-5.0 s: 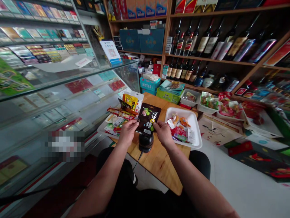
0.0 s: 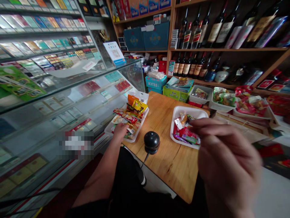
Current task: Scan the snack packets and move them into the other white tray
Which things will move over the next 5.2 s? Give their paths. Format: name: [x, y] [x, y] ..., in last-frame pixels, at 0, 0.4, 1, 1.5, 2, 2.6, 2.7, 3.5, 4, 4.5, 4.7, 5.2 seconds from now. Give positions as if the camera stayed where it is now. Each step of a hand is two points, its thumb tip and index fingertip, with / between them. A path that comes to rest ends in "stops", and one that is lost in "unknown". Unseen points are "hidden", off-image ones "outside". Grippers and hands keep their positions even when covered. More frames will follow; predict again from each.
gold foil snack packet: [132, 127] [130, 128] [153, 116] [156, 118] [154, 120] [155, 120] [155, 119] [186, 118] [193, 122] [195, 124] stops
left hand: [129, 126]/[128, 128] [123, 131]/[120, 132] [142, 123]/[142, 121] [147, 122]/[148, 122] [146, 124]/[148, 123] [147, 124]/[148, 124] [147, 124]/[149, 123] [179, 119]/[179, 116] [187, 124]/[188, 119] [146, 114]/[146, 116] [134, 111]/[131, 117] [121, 117]/[119, 118]
right hand: [209, 169]/[204, 158] [146, 139]/[146, 139] [157, 124]/[158, 130] [161, 125]/[160, 129] [160, 127]/[159, 130] [161, 127]/[159, 130] [161, 126]/[160, 129] [198, 121]/[194, 119] [204, 128]/[202, 120] [175, 123]/[171, 121] [162, 122]/[159, 121] [141, 122]/[138, 121]

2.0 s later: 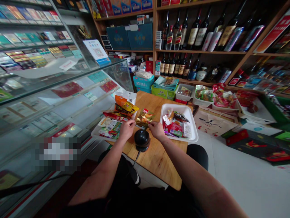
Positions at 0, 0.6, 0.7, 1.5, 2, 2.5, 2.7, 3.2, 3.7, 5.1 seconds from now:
gold foil snack packet: [144, 118] [145, 118] [145, 118] [173, 114] [179, 118] [181, 119] stops
orange snack packet: hidden hidden hidden hidden hidden hidden hidden [120, 117] [130, 120] [148, 117]
left hand: [136, 123]/[137, 122] [136, 123]/[138, 122] [136, 122]/[138, 122] [165, 115]/[166, 112] [173, 119]/[173, 115] [134, 113]/[134, 114] [122, 111]/[119, 117] [108, 117]/[107, 119] [110, 123]/[112, 123] [133, 121]/[132, 125]
right hand: [149, 125]/[148, 128] [150, 124]/[148, 128] [150, 124]/[149, 126] [182, 115]/[178, 114] [187, 121]/[186, 114] [162, 119]/[159, 118] [150, 119]/[147, 119] [129, 121]/[127, 121] [124, 119]/[127, 120] [147, 124]/[147, 127]

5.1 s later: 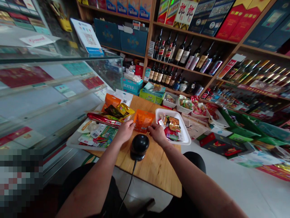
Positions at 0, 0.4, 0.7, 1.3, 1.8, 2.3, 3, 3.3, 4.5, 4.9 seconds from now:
orange snack packet: [144, 121] [142, 124] [144, 123] [157, 125] [164, 114] [160, 114] stops
green and white snack packet: [108, 134] [108, 134] [108, 134] [108, 134] [108, 134] [108, 134] [108, 134] [108, 134] [129, 122] [139, 120]
left hand: [135, 124]/[133, 129] [133, 126]/[132, 129] [135, 124]/[136, 124] [154, 125]/[155, 125] [171, 117]/[170, 115] [174, 129]/[173, 126] [132, 155]/[130, 154] [114, 144]/[113, 142] [134, 117]/[128, 118] [139, 121]/[136, 120]
right hand: [149, 128]/[149, 131] [148, 130]/[147, 134] [151, 129]/[150, 132] [169, 125]/[166, 125] [177, 107]/[174, 104] [175, 119]/[172, 118] [163, 137]/[160, 138] [153, 136]/[150, 137] [146, 124]/[143, 122] [149, 120]/[148, 125]

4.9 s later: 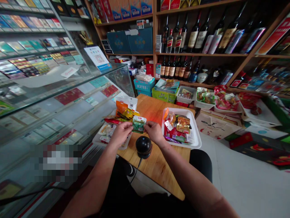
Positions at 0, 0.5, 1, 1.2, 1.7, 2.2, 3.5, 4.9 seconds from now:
green and white snack packet: [139, 124] [144, 127] [146, 128] [147, 129] [150, 125] [170, 126] [176, 114] [176, 114]
left hand: [135, 127]/[134, 125] [140, 128]/[140, 127] [141, 130]/[142, 128] [141, 130]/[142, 129] [146, 127]/[146, 125] [170, 131]/[170, 127] [128, 139]/[128, 136] [115, 132]/[112, 128]
right hand: [145, 125]/[144, 129] [150, 129]/[149, 132] [151, 131]/[150, 134] [152, 131]/[150, 134] [156, 129]/[156, 130] [179, 130]/[177, 128] [160, 131]/[158, 130] [150, 139]/[147, 139]

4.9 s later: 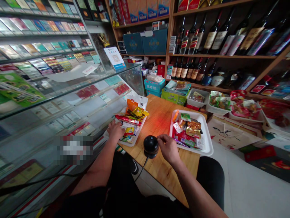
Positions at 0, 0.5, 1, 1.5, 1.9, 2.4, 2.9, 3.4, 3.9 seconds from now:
clear and white snack packet: hidden [117, 123] [146, 135] [149, 128] [152, 128] [151, 128] [160, 126] [183, 127] [189, 133]
left hand: [125, 128]/[122, 125] [124, 128]/[123, 129] [150, 129]/[149, 129] [145, 132]/[146, 129] [148, 129]/[148, 129] [149, 129]/[149, 130] [156, 125]/[155, 126] [182, 128]/[183, 127] [176, 158]/[176, 160]
right hand: [160, 139]/[157, 139] [160, 140]/[157, 140] [148, 135]/[148, 137] [157, 129]/[156, 131] [158, 129]/[157, 131] [158, 130]/[157, 131] [170, 129]/[170, 134] [199, 130]/[195, 130] [225, 150]/[224, 145]

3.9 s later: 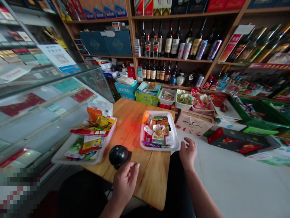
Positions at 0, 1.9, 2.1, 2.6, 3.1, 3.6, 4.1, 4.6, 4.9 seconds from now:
green and white snack packet: [76, 147] [76, 147] [76, 147] [76, 147] [72, 146] [68, 145] [104, 157] [109, 143] [114, 137]
right hand: [185, 143]/[184, 139] [170, 151]/[178, 151] [170, 151]/[178, 151] [171, 153]/[177, 152] [176, 154]/[179, 155] [177, 156]/[179, 155] [113, 157]/[111, 159] [109, 147]/[112, 149] [118, 139]/[120, 143]

